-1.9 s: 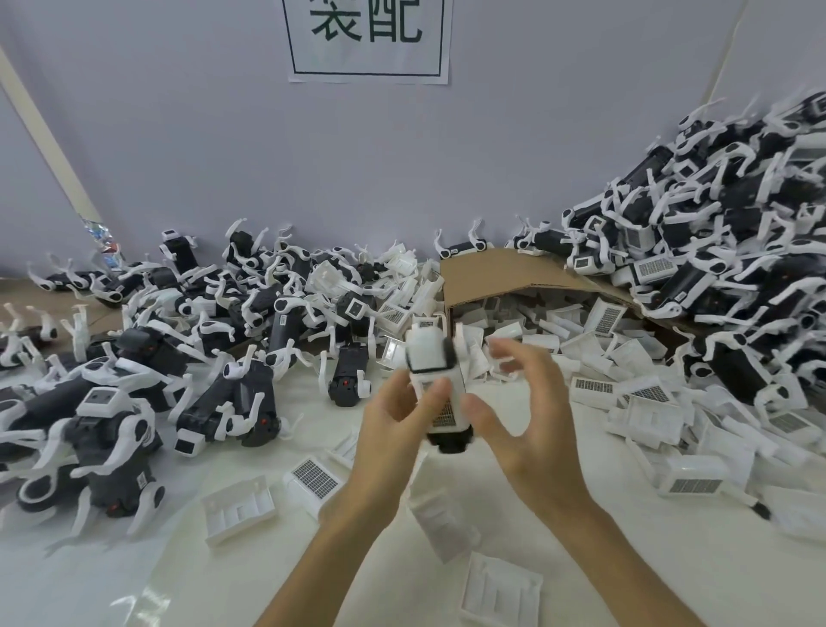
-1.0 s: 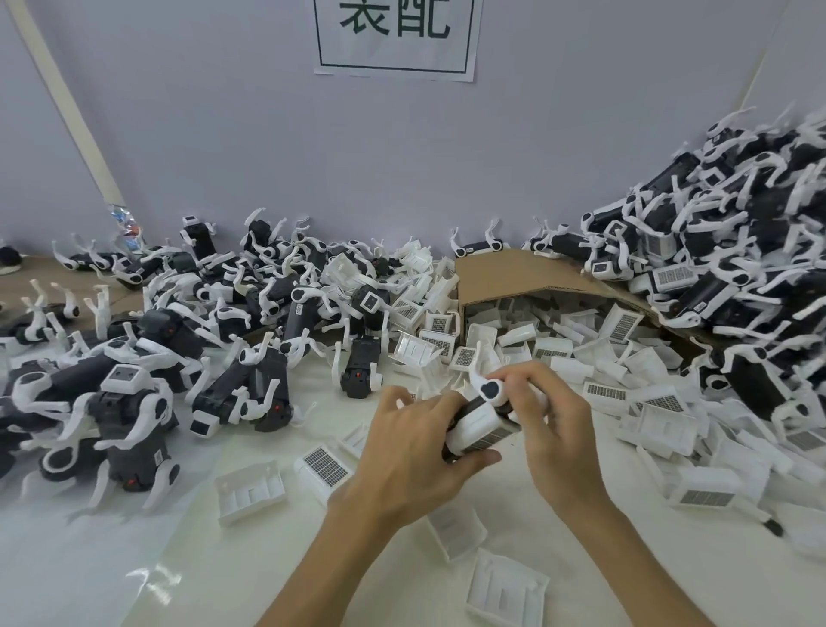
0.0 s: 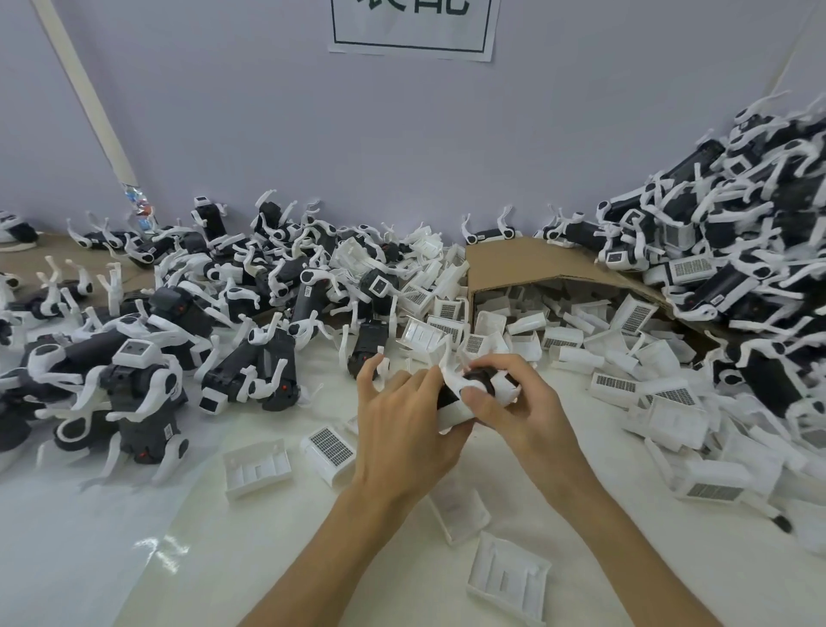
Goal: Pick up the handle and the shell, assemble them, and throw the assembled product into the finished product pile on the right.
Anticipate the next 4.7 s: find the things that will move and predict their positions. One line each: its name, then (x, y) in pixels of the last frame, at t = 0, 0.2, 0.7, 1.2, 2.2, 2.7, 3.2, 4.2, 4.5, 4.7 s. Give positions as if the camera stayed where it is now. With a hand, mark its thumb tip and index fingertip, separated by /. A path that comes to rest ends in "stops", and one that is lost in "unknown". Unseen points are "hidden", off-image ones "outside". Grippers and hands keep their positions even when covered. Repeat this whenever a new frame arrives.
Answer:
black and white handle with shell fitted: (470, 394) (476, 397) (478, 390) (478, 413) hidden hidden hidden hidden hidden hidden
black handle with white legs: (279, 371) (279, 371) (279, 371) (279, 371) (303, 372) (314, 373) (334, 372) (348, 373) (352, 336) (375, 341)
white shell with grid panel: hidden hidden hidden hidden hidden (455, 405) (497, 378) (499, 402) (506, 394) (511, 389)
left hand: (467, 407)/(450, 399) (471, 407)/(455, 402) (482, 394)/(456, 392) (470, 376)/(466, 379) (340, 354)/(325, 322) (321, 350)/(327, 340) (376, 385)/(366, 373) (385, 382)/(370, 359) (342, 323)/(349, 317) (336, 316)/(347, 329)
right hand: (462, 391)/(465, 370) (465, 385)/(469, 370) (469, 382)/(473, 367) (494, 394)/(484, 361) (443, 418)/(460, 361) (443, 417)/(466, 399) (489, 405)/(500, 358) (490, 365)/(477, 380) (472, 385)/(478, 378) (485, 375)/(488, 370)

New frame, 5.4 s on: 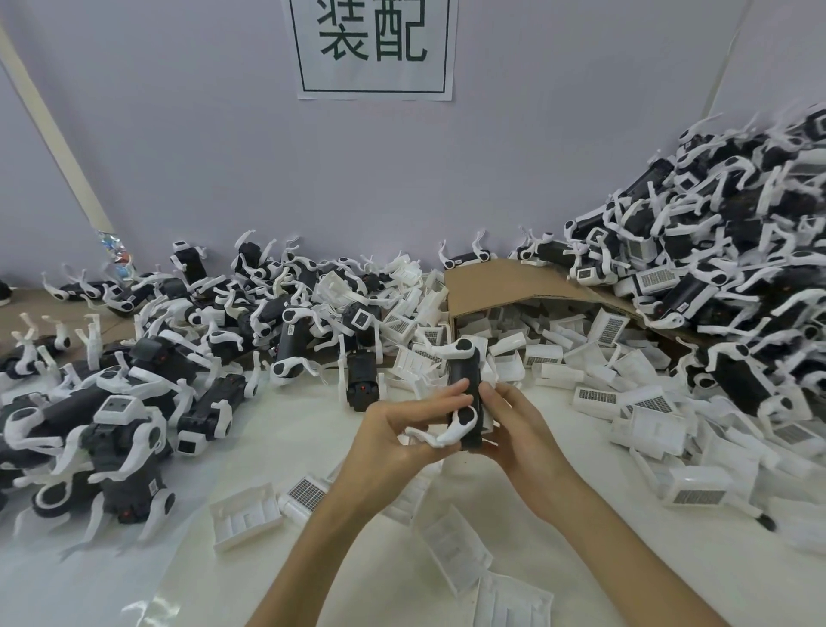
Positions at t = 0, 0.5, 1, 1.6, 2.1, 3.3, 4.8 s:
black handle with white legs: (463, 394) (462, 399) (463, 394) (484, 379) (456, 389) (469, 409) (480, 453)
white shell with grid panel: (488, 392) (482, 387) (476, 380) (493, 370) (456, 386) (471, 417) (478, 455)
left hand: (460, 446)/(473, 394) (465, 447)/(480, 401) (454, 433)/(462, 381) (468, 419)/(461, 387) (453, 410)/(458, 403) (479, 433)/(462, 401) (509, 453)/(515, 445)
right hand: (478, 388)/(466, 393) (484, 385)/(466, 401) (484, 382)/(453, 392) (507, 368)/(464, 372) (464, 395)/(443, 395) (480, 384)/(439, 401) (513, 454)/(470, 401)

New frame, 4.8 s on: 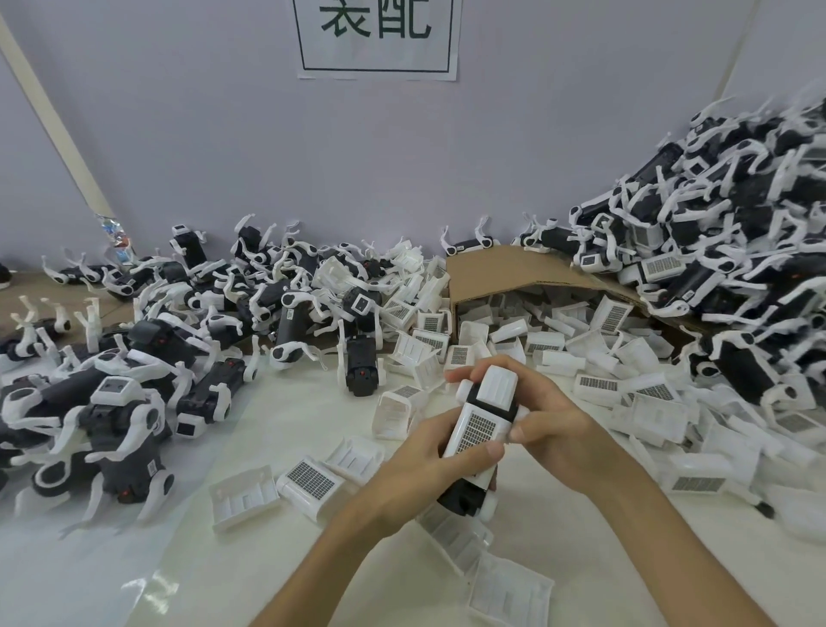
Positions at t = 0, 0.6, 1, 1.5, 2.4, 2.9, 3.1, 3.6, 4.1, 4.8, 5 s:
black handle with white legs: (479, 437) (477, 437) (481, 432) (467, 419) (475, 428) (469, 436) (487, 441) outside hidden hidden hidden
white shell with grid panel: (476, 440) (475, 434) (479, 431) (464, 423) (477, 438) (468, 436) (487, 434) hidden hidden hidden hidden
left hand: (507, 437)/(514, 430) (504, 436)/(505, 427) (508, 431)/(505, 418) (490, 439)/(487, 401) (471, 395)/(497, 400) (444, 377)/(490, 422) (404, 369)/(461, 418) (377, 363)/(417, 400) (375, 386)/(387, 382) (399, 398)/(381, 350) (404, 406)/(398, 377)
right hand: (511, 439)/(470, 385) (492, 417)/(466, 369) (477, 411)/(459, 363) (450, 412)/(454, 355) (469, 391)/(466, 357) (486, 386)/(467, 374) (505, 387)/(472, 379) (670, 118)/(675, 109) (411, 469)/(402, 438) (453, 438)/(466, 428) (459, 411)/(456, 398)

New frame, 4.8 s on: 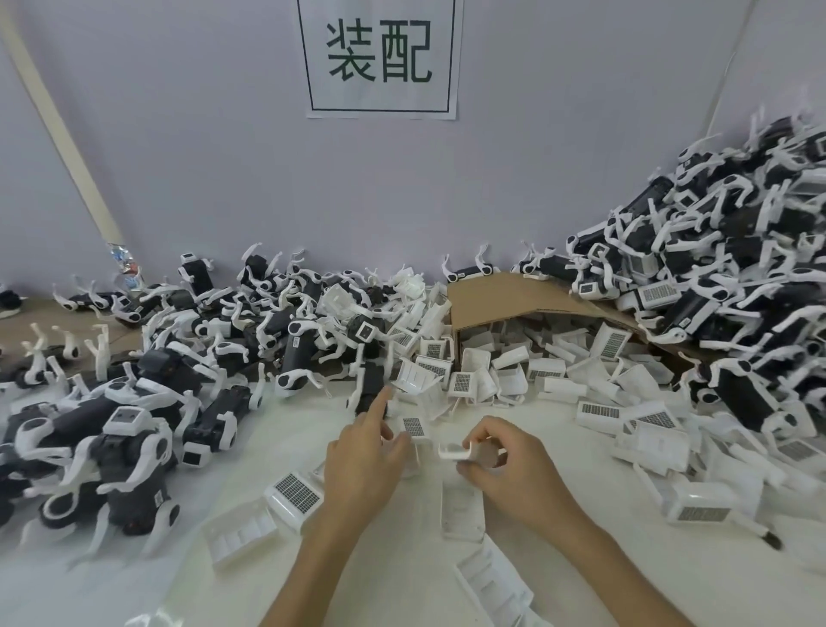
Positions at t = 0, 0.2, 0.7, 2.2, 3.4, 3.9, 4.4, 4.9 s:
black handle with white legs: (369, 387) (369, 387) (362, 397) (460, 396) (476, 396) (485, 396) (492, 389) (483, 404)
white shell with grid panel: (465, 452) (463, 442) (490, 434) (475, 383) (490, 391) (498, 390) (503, 386) (481, 414)
left hand: (404, 426)/(386, 378) (408, 434)/(402, 405) (390, 424)/(373, 399) (446, 416)/(415, 434) (460, 428)/(432, 443) (460, 432)/(429, 443) (460, 427)/(434, 432) (471, 434)/(468, 397)
right hand: (457, 467)/(470, 457) (463, 440)/(460, 426) (479, 413)/(467, 416) (457, 442)/(471, 367) (496, 412)/(491, 382) (498, 400)/(461, 389) (501, 397)/(462, 391) (474, 426)/(460, 405)

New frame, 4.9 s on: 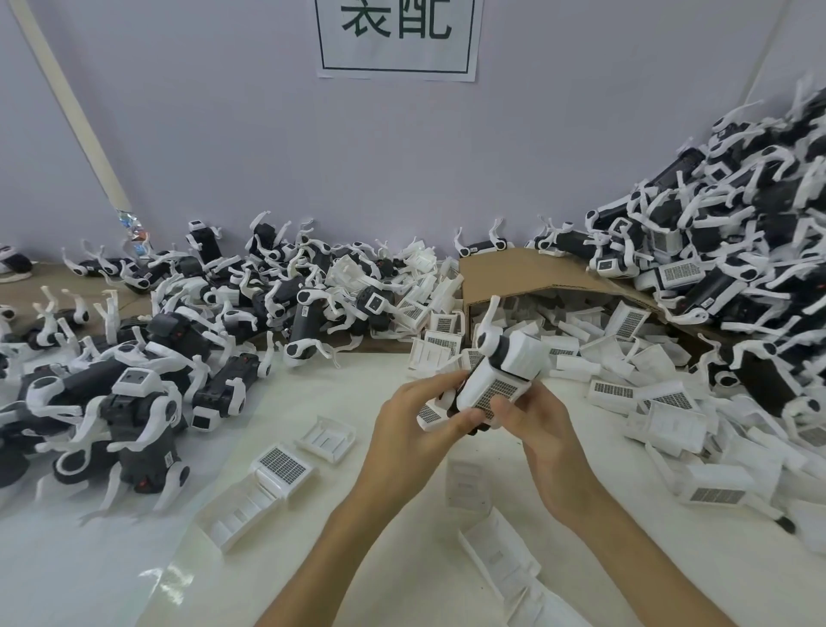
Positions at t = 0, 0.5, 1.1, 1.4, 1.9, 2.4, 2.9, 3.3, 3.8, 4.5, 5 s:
black handle with white legs: (497, 378) (505, 388) (504, 390) (492, 388) (494, 395) (463, 377) (466, 378) (466, 373) (449, 394) stops
white shell with grid panel: (494, 388) (500, 403) (501, 397) (491, 394) (495, 406) (464, 382) (469, 382) (470, 380) (453, 402) stops
left hand: (484, 407)/(482, 370) (499, 426)/(487, 401) (496, 417)/(491, 399) (483, 417)/(493, 398) (497, 431)/(503, 397) (478, 405)/(491, 385) (483, 406)/(491, 381) (481, 404)/(486, 379) (468, 387)/(473, 388) (454, 371)/(471, 379) (486, 408)/(466, 386)
right hand: (488, 399)/(473, 378) (510, 382)/(476, 363) (519, 370)/(476, 377) (476, 390)/(466, 379) (491, 394)/(477, 386) (482, 402)/(475, 370) (486, 394)/(468, 374) (489, 396)/(473, 364) (461, 418)/(458, 376) (456, 411)/(448, 385) (493, 392)/(483, 359)

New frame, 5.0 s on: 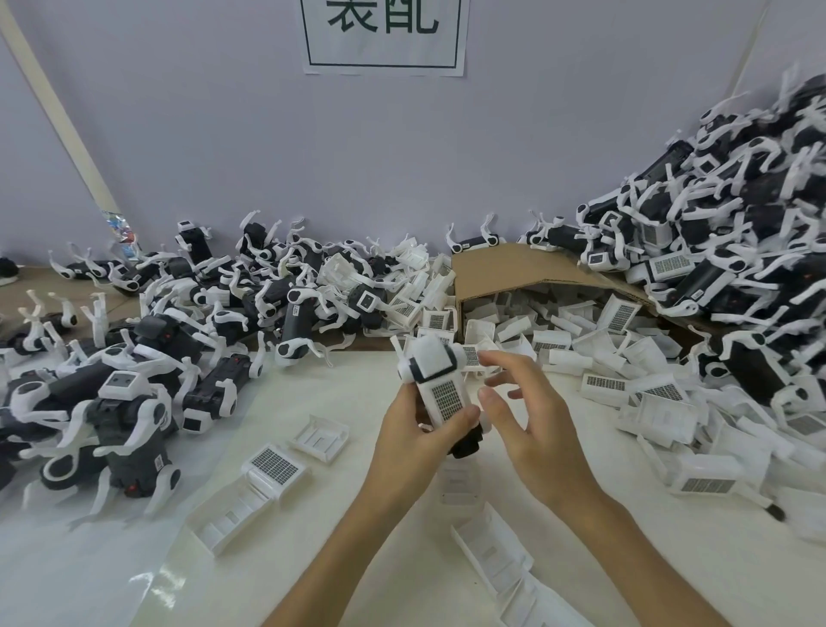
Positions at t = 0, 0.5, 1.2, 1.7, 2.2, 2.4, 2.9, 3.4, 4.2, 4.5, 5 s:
black handle with white legs: (440, 393) (479, 392) outside hidden hidden hidden hidden hidden hidden hidden hidden
white shell with grid panel: (445, 398) (475, 394) outside hidden hidden hidden hidden hidden hidden hidden hidden
black handle with white legs: (298, 322) (298, 322) (298, 322) (298, 322) (298, 322) (298, 322) (298, 322) (300, 316) (421, 368) (447, 397) (452, 396)
white shell with grid panel: (458, 482) (458, 482) (458, 482) (458, 482) (456, 461) (456, 453) (482, 402) (469, 387) (488, 360) (472, 370) (462, 380)
left hand: (477, 404)/(458, 382) (477, 405)/(450, 371) (369, 362)/(396, 371) (385, 373)/(409, 386) (409, 412)/(412, 391) (403, 408)/(408, 385) (358, 351)/(332, 336) (292, 323)/(312, 335) (397, 370)/(388, 398) (423, 381)/(428, 405) (432, 384)/(442, 405)
right hand: (483, 388)/(474, 355) (517, 371)/(508, 347) (787, 31)/(749, 75) (451, 407)/(453, 369) (424, 462)/(427, 428) (438, 467)/(433, 440) (497, 381)/(467, 379) (463, 388)/(461, 374) (491, 365)/(501, 351) (473, 378)/(478, 374) (465, 387)/(468, 383)

